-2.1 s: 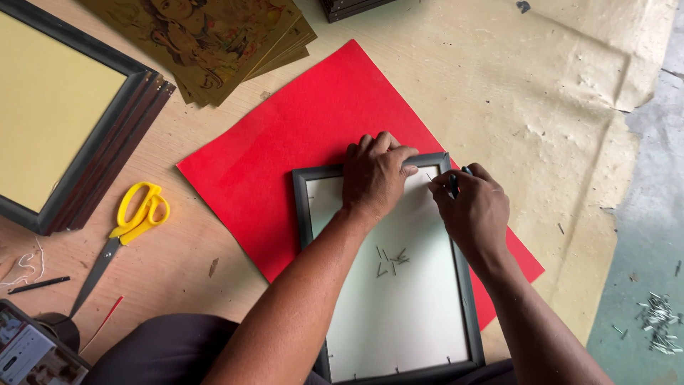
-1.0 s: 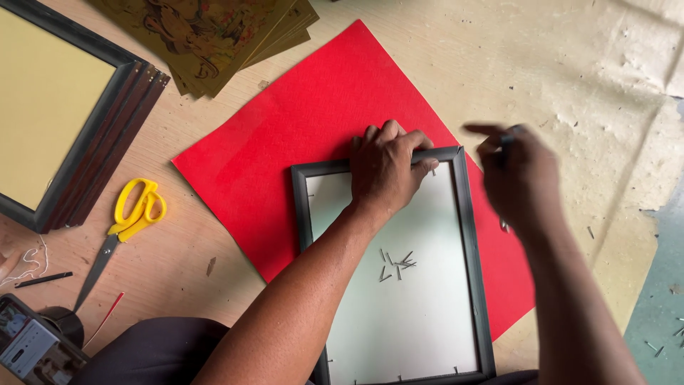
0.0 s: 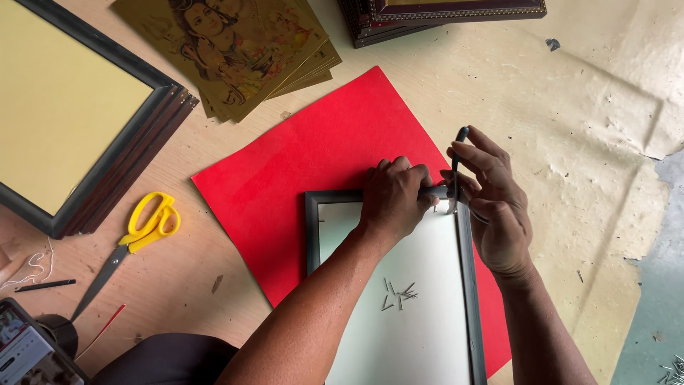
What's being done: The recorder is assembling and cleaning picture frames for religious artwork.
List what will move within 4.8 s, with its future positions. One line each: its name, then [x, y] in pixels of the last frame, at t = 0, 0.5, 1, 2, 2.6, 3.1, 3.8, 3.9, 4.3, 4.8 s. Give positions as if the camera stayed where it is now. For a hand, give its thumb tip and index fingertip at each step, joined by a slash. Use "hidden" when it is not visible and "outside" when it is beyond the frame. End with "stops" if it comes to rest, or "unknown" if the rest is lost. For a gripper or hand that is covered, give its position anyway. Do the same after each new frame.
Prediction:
black picture frame with white backing: [395, 299] [396, 300] [394, 299] [414, 317] [414, 317] [412, 311] [410, 307] [408, 306] [407, 307] [410, 294]
black-handled pliers: [455, 182] [451, 184] [449, 183] [482, 192] [482, 191] [476, 190] [435, 192] [427, 193] [417, 195] [421, 187]
left hand: [437, 201]/[425, 188] [438, 202]/[426, 186] [439, 200]/[424, 185] [397, 284]/[388, 278] [394, 215]/[390, 214] [398, 236]/[391, 207] [416, 205]/[396, 189] [414, 203]/[396, 189] [409, 199]/[393, 190] [404, 193]/[394, 185]
right hand: [475, 211]/[458, 144] [476, 219]/[473, 136] [464, 209]/[465, 130] [489, 210]/[493, 145] [495, 206]/[498, 142] [492, 198]/[492, 140] [463, 218]/[477, 126] [451, 223]/[466, 128] [428, 240]/[452, 136] [430, 231]/[452, 128]

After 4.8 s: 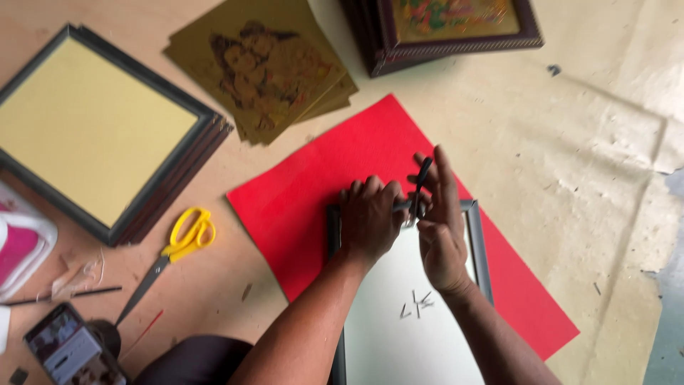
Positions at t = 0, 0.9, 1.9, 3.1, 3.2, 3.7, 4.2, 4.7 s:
black-handled pliers: [417, 198] [429, 201] [430, 199] [370, 200] [367, 201] [359, 195] [384, 194] [574, 331]
left hand: [406, 208]/[396, 201] [410, 297]/[409, 223] [368, 218]/[355, 183] [371, 209]/[358, 198] [369, 207]/[357, 197] [369, 209]/[356, 196] [372, 199]/[365, 198] [398, 201]/[382, 186]
right hand: [426, 236]/[443, 146] [431, 210]/[427, 173] [437, 211]/[435, 168] [377, 230]/[391, 153] [369, 231]/[385, 151] [358, 220]/[363, 147] [389, 201]/[387, 155] [552, 320]/[536, 311]

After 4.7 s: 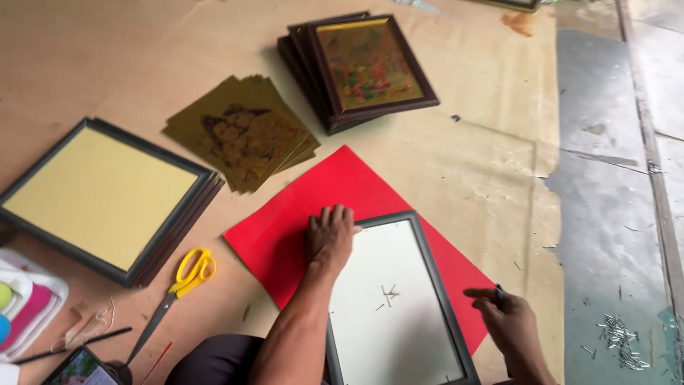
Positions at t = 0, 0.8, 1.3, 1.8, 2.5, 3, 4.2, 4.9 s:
black picture frame with white backing: [393, 306] [379, 325] [385, 324] [388, 328] [380, 320] stops
black-handled pliers: [499, 296] [450, 302] [442, 282] [409, 305] [389, 311] [421, 287] [406, 234] [389, 241]
left hand: [361, 225]/[347, 216] [288, 303]/[282, 294] [284, 313]/[280, 315] [359, 289]/[353, 284] [371, 274]/[362, 276] [374, 269]/[364, 264] [375, 268]/[368, 252] [379, 266]/[368, 253]
right hand: [483, 291]/[473, 289] [437, 310]/[435, 286] [432, 293]/[425, 271] [387, 324]/[396, 313] [382, 320]/[380, 311] [413, 286]/[399, 280] [422, 235]/[404, 223] [399, 250]/[384, 217]

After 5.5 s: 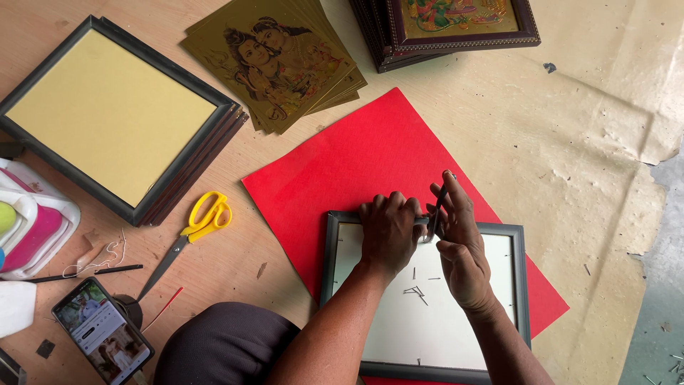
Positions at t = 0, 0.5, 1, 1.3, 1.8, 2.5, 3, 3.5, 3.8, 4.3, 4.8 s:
black-handled pliers: [436, 216] [434, 212] [445, 212] [447, 214] [446, 213] [440, 210] [443, 209] [417, 201] [371, 203] [363, 201] [360, 201]
left hand: [426, 225]/[416, 214] [423, 221]/[415, 217] [421, 278]/[410, 246] [424, 279]/[412, 256] [386, 248]/[382, 239] [369, 234]/[364, 204] [372, 233]/[365, 203] [365, 224]/[354, 204] [362, 220]/[353, 203] [354, 214]/[350, 204] [357, 212]/[347, 206]
right hand: [443, 258]/[450, 174] [434, 241]/[444, 172] [449, 231]/[451, 179] [449, 233]/[453, 180] [449, 232]/[454, 180] [450, 230]/[453, 174] [449, 230]/[456, 172] [427, 221]/[448, 152] [377, 230]/[396, 157] [356, 234]/[383, 160] [359, 223]/[369, 165]

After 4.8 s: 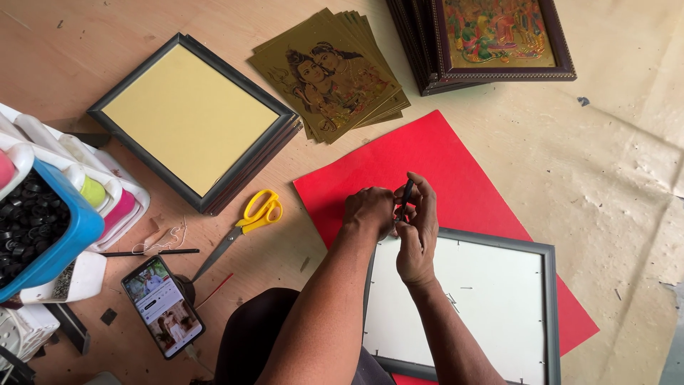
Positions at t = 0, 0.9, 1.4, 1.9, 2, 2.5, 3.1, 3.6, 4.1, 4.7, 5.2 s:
black picture frame with white backing: [460, 305] [459, 307] [452, 300] [459, 301] [457, 299] [450, 300] [451, 302] [434, 295] [438, 297] stops
black-handled pliers: [403, 207] [407, 217] [548, 289] [502, 300] [493, 295] [481, 292] [587, 269] [643, 250] [603, 221] [577, 224] [569, 226]
left hand: [390, 222]/[381, 215] [397, 231]/[384, 214] [395, 230]/[391, 210] [444, 237]/[442, 223] [448, 236]/[445, 223] [451, 231]/[447, 224] [458, 236]/[463, 221] [495, 277]/[493, 248] [504, 282]/[503, 249] [518, 250]/[512, 233] [524, 245]/[510, 230]
right hand: [401, 228]/[412, 176] [419, 228]/[424, 182] [550, 252]/[538, 234] [468, 313]/[477, 300] [462, 312]/[472, 301] [464, 303]/[471, 300] [508, 273]/[502, 264] [596, 222]/[580, 206] [600, 212]/[587, 195] [570, 227]/[557, 198] [565, 247]/[548, 197]

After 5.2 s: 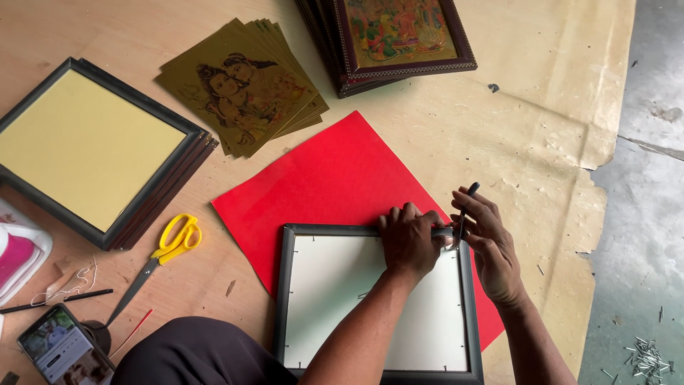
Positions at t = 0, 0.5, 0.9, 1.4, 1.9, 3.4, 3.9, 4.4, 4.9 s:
black-handled pliers: [462, 222] [462, 221] [458, 222] [461, 217] [482, 230] [544, 351] stops
bunch of small nails: [363, 295] [363, 295] [363, 295] [363, 295] [363, 295] [363, 295] [383, 305] hidden hidden
left hand: [450, 239]/[436, 227] [449, 240]/[435, 227] [449, 235]/[434, 224] [445, 235]/[436, 227] [431, 232]/[436, 228] [368, 270]/[362, 268] [368, 275]/[365, 274] [378, 271]/[373, 273] [401, 283]/[414, 277]
right hand: [472, 240]/[457, 193] [469, 248]/[465, 185] [462, 255]/[463, 184] [456, 247]/[470, 182] [474, 238]/[478, 196] [429, 273]/[428, 268] [382, 297]/[395, 284] [404, 285]/[401, 292] [434, 268]/[412, 269]

